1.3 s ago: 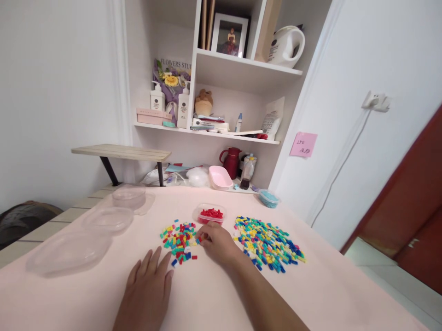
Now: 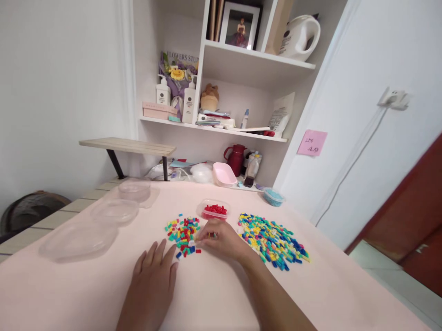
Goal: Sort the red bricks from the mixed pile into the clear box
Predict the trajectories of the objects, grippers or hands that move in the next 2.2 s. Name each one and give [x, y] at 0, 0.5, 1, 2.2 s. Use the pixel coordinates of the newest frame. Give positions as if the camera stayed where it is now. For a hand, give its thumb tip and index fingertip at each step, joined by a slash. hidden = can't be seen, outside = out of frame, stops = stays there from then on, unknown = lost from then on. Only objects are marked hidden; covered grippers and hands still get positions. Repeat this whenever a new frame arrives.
red brick: [198, 251] [203, 240] [226, 207] hidden
right hand: [200, 244]/[198, 244] [205, 240]/[204, 241] [229, 206]/[224, 205] [203, 245]/[198, 245]

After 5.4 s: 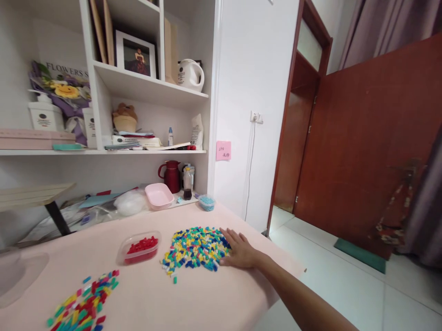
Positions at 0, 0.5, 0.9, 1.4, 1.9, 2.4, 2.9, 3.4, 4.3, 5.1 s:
red brick: hidden hidden [92, 330] [92, 330] [92, 330] [92, 330] [109, 320] [132, 246] hidden hidden
right hand: [220, 266]/[221, 230] [204, 237]/[203, 222] [205, 278]/[194, 251] [147, 281]/[139, 284] outside [121, 313]/[100, 324] [127, 314]/[112, 324] [144, 244]/[138, 242] outside outside

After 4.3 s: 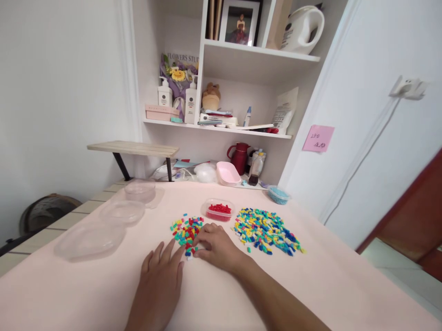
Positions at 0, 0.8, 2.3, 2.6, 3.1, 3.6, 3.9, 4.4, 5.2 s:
red brick: hidden hidden hidden hidden hidden hidden [194, 246] [203, 247] hidden
left hand: [177, 264]/[183, 248] [177, 264]/[184, 249] [176, 264]/[179, 246] [170, 265]/[176, 244] [173, 266]/[180, 246] [174, 265]/[182, 248] [171, 272]/[188, 249] [172, 268]/[183, 250] [175, 266]/[184, 249]
right hand: [195, 257]/[193, 248] [197, 254]/[194, 253] [205, 235]/[197, 234] [196, 249]/[183, 256] [187, 272]/[188, 253] [220, 238]/[217, 239] [205, 251]/[190, 247] [210, 245]/[201, 247] [222, 214]/[215, 212]

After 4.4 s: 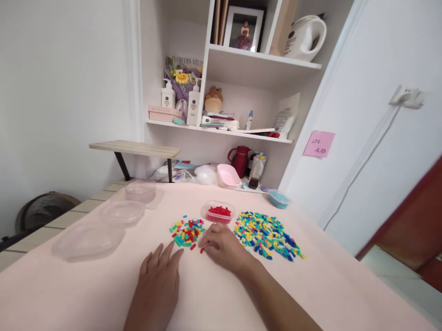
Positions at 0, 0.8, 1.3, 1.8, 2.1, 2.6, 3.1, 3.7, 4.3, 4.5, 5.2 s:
red brick: [193, 246] [193, 246] [193, 246] [194, 247] [212, 217] hidden hidden hidden hidden hidden hidden
red brick: hidden hidden hidden hidden hidden hidden [199, 245] [201, 246] [218, 216] [224, 203] hidden
right hand: [210, 247]/[201, 249] [223, 217]/[215, 215] [201, 247]/[196, 248] [198, 248]/[195, 249] [217, 217]/[214, 217] [214, 225]/[204, 224] [212, 234]/[199, 236] [207, 246]/[197, 247] [222, 218]/[215, 215] [228, 206]/[222, 201] [213, 234]/[203, 235]

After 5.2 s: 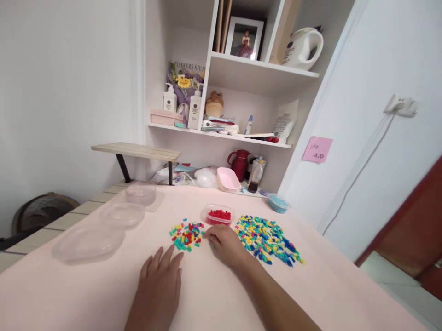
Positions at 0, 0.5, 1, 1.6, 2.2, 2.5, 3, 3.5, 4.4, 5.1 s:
red brick: hidden [205, 245] [203, 246] [228, 212] hidden hidden hidden hidden hidden hidden
red brick: hidden [199, 249] [199, 249] [199, 249] [202, 248] [209, 221] hidden hidden hidden hidden
right hand: [212, 238]/[203, 239] [210, 242]/[201, 244] [207, 245]/[201, 245] [230, 211]/[226, 213] [204, 249]/[199, 249] [214, 223]/[212, 224] [210, 234]/[201, 235] [209, 242]/[198, 238] [206, 246]/[201, 248] [232, 209]/[227, 205]

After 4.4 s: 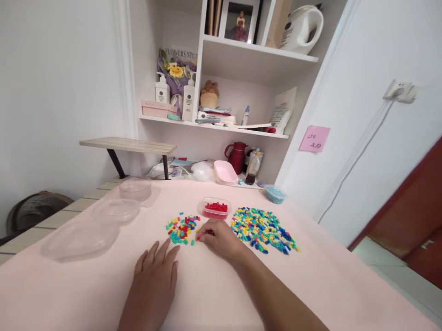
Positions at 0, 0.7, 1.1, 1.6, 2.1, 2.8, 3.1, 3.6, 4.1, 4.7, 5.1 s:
right hand: [202, 238]/[198, 240] [228, 201]/[223, 198] [213, 214]/[206, 213] [201, 234]/[191, 223] [202, 231]/[194, 231] [204, 232]/[195, 234] [206, 234]/[194, 239] [192, 245]/[193, 240] [238, 231]/[233, 232] [201, 226]/[192, 227] [197, 233]/[192, 234]

